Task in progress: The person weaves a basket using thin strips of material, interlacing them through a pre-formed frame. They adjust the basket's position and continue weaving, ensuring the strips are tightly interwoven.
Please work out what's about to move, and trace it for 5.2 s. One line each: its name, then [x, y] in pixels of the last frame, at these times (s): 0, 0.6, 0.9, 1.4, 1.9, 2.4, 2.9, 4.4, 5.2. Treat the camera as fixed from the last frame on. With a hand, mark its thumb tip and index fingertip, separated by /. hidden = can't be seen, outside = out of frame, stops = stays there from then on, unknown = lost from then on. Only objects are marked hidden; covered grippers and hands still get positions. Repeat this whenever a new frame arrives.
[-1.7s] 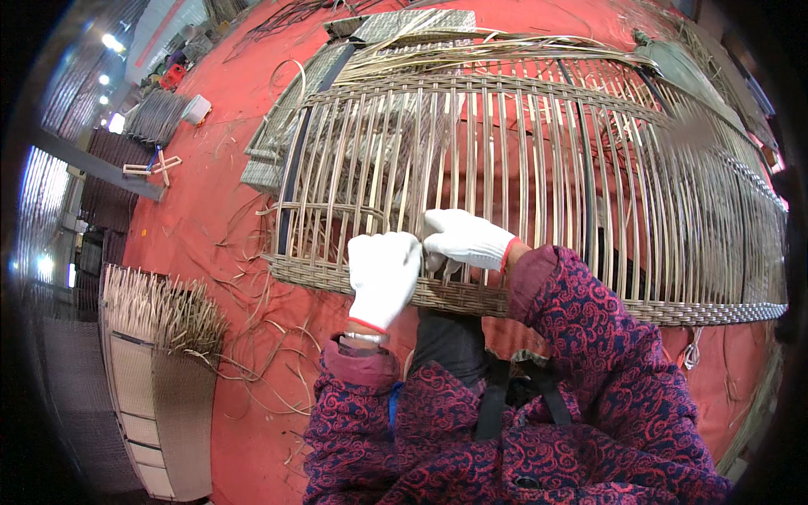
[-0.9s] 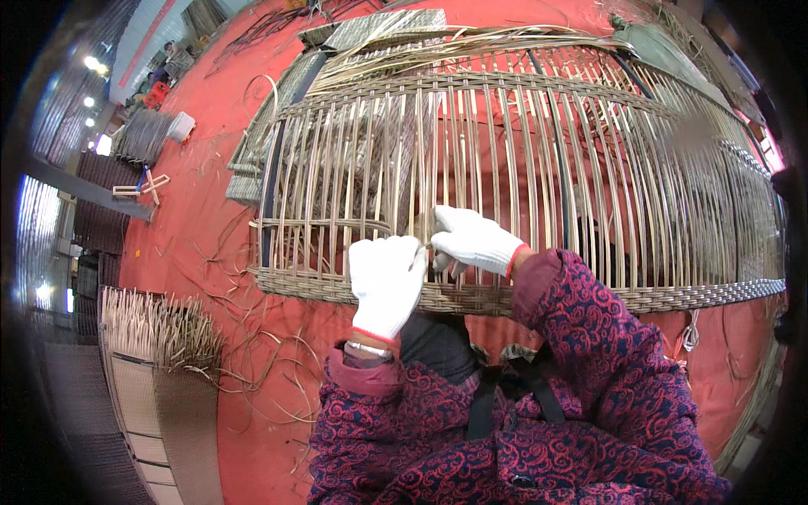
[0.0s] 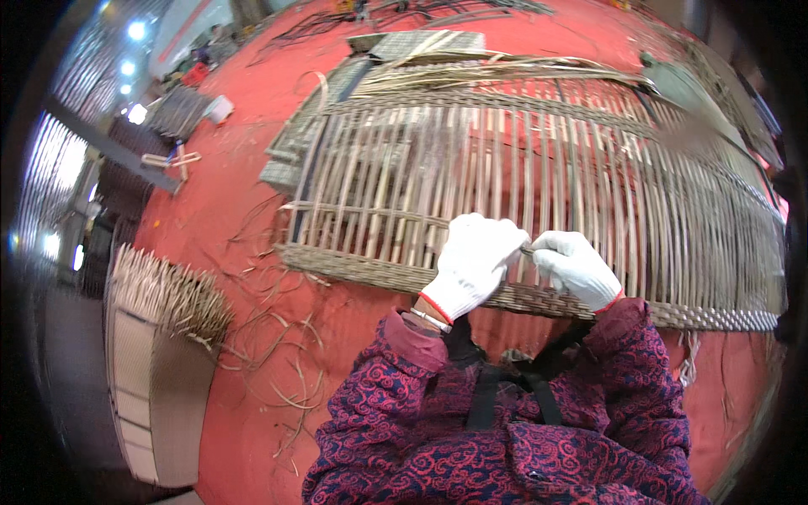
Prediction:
thin brown weaving strip: [526, 247] [479, 250] [493, 249] [505, 244] [518, 244] [589, 257] [536, 248] [411, 219] [409, 215]
left hand: [513, 248]/[518, 240] [473, 253]/[467, 255] [481, 242]/[478, 234] [500, 248]/[494, 246] [512, 254]/[499, 259] [573, 257]/[575, 249] [527, 255]/[522, 256] [288, 229]/[287, 223] [275, 226]/[283, 231]
right hand: [537, 256]/[532, 264] [494, 242]/[493, 230] [506, 252]/[509, 265] [519, 241]/[517, 231] [520, 249]/[514, 244] [602, 267]/[595, 264] [573, 226]/[567, 206] [607, 273]/[605, 278] [606, 269]/[604, 275]

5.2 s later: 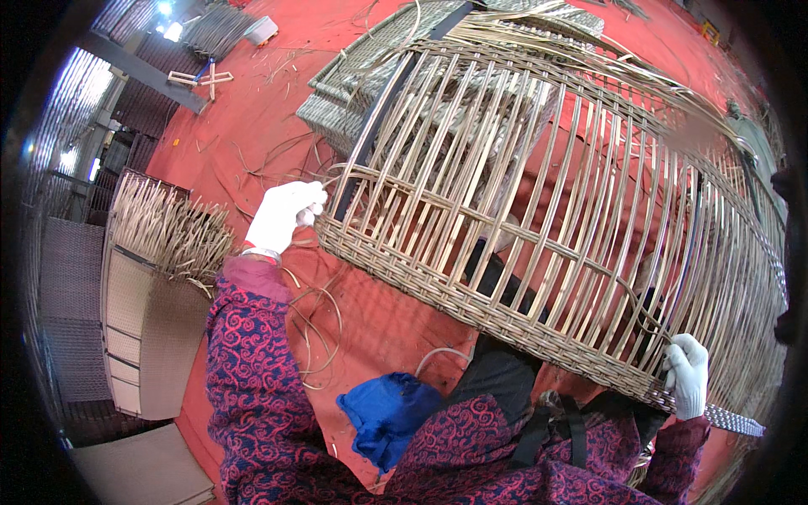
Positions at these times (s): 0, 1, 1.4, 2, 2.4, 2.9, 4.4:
thin brown weaving strip: [505, 227] [661, 323] [669, 354] [679, 355] [681, 356] [679, 333] [683, 339]
left hand: [311, 190]/[321, 196] [612, 289]/[639, 274] [664, 341]/[668, 334] [676, 351]/[668, 346] [679, 361]/[681, 348] [662, 335]/[675, 321] [669, 343]/[679, 332]
right hand: [673, 347]/[667, 350] [681, 370]/[674, 374] [672, 369]/[671, 363] [678, 368]/[684, 358] [679, 362]/[680, 356] [683, 358]/[694, 328] [680, 354]/[672, 349]

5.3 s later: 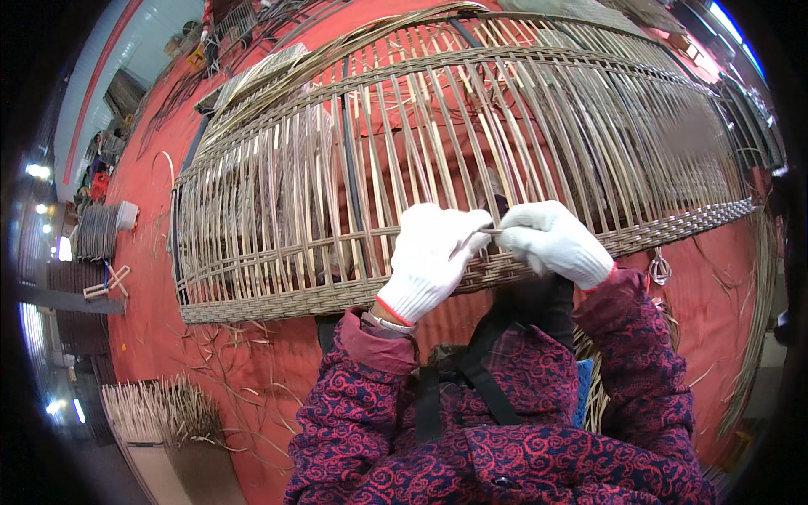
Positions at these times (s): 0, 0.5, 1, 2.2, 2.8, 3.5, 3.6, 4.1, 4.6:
thin brown weaving strip: [491, 230] [442, 228] [521, 225] [551, 218] [513, 209] [543, 189] [532, 191] [472, 197] [401, 238]
left hand: [479, 245]/[480, 227] [438, 230]/[430, 235] [507, 235]/[506, 223] [523, 219]/[530, 205] [510, 214]/[501, 215] [533, 199]/[528, 197] [523, 205]/[517, 206] [460, 203]/[454, 207] [385, 240]/[381, 243]
right hand: [507, 236]/[505, 243] [452, 241]/[461, 239] [537, 227]/[529, 231] [571, 226]/[566, 230] [516, 218]/[515, 205] [554, 205]/[551, 177] [546, 202]/[545, 179] [479, 207]/[476, 187] [407, 247]/[414, 243]

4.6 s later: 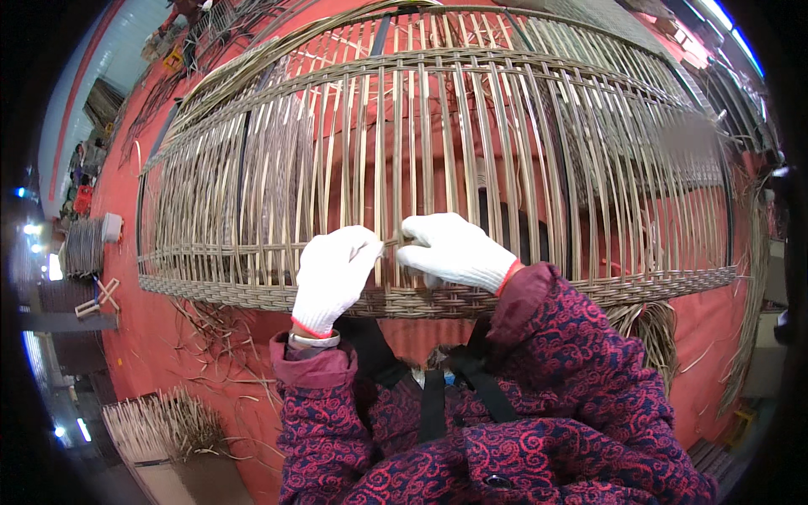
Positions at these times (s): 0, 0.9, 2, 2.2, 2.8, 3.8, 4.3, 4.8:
thin brown weaving strip: [391, 242] [433, 246] [482, 234] [525, 232] [505, 235] [541, 231] [545, 236] [586, 233]
left hand: [373, 246]/[370, 249] [423, 252]/[417, 247] [476, 240]/[469, 238] [494, 229]/[500, 220] [495, 251]/[492, 257] [530, 241]/[521, 242] [535, 238]/[522, 242] [565, 236]/[567, 226]
right hand: [399, 253]/[406, 247] [443, 237]/[441, 207] [489, 253]/[492, 249] [553, 238]/[548, 245] [518, 234]/[520, 216] [548, 233]/[556, 194] [550, 241]/[542, 210] [607, 233]/[607, 235]

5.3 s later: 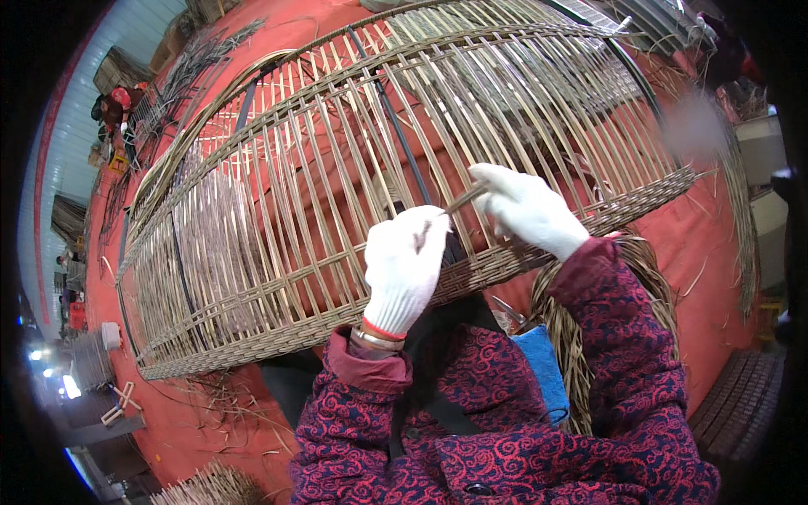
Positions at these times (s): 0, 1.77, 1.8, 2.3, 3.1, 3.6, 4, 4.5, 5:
thin brown weaving strip: [462, 201] [569, 173] [575, 172] [520, 186] [510, 195] [569, 191] [580, 185] [552, 190] [638, 167]
left hand: [436, 220]/[435, 216] [539, 184]/[544, 168] [551, 182]/[556, 165] [515, 192]/[499, 200] [496, 203]/[487, 209] [530, 191]/[540, 177] [572, 191]/[571, 187] [550, 184]/[542, 186] [627, 178]/[626, 164]
right hand: [478, 199]/[475, 181] [598, 167]/[596, 174] [605, 169]/[602, 175] [536, 188]/[526, 162] [515, 197]/[524, 197] [604, 183]/[602, 191] [590, 178]/[577, 175] [562, 201]/[555, 191] [656, 169]/[654, 175]

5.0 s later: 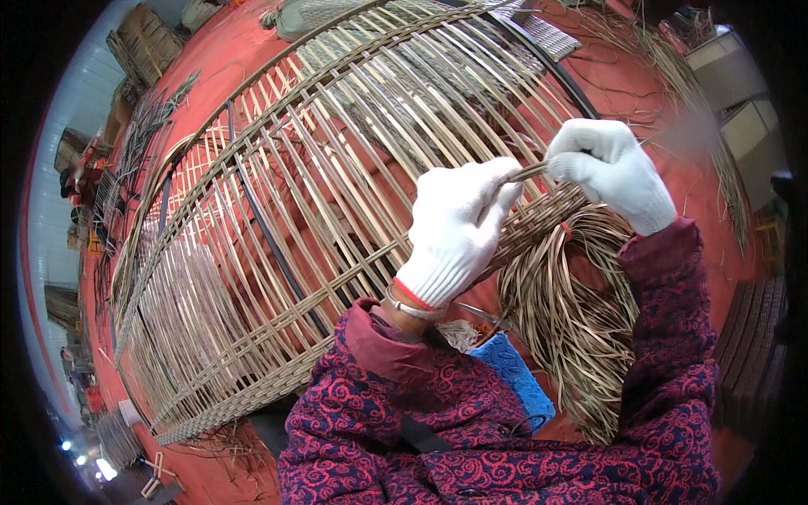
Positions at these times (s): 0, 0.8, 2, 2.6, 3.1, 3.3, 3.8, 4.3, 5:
thin brown weaving strip: [529, 172] [481, 195] [486, 173] [541, 148] [539, 133] [515, 157] [563, 139] [567, 122] [579, 132]
left hand: [514, 191]/[513, 171] [477, 201]/[464, 210] [477, 187]/[471, 203] [503, 180]/[505, 160] [520, 155]/[521, 166] [513, 167]/[499, 182] [529, 158]/[525, 139] [554, 135]/[549, 144] [558, 146]/[555, 134]
right hand: [555, 167]/[554, 174] [485, 201]/[491, 198] [513, 175]/[498, 150] [584, 124]/[589, 128] [542, 145]/[530, 125] [536, 162]/[523, 142] [596, 124]/[600, 130] [577, 119]/[565, 109] [602, 127]/[609, 131]

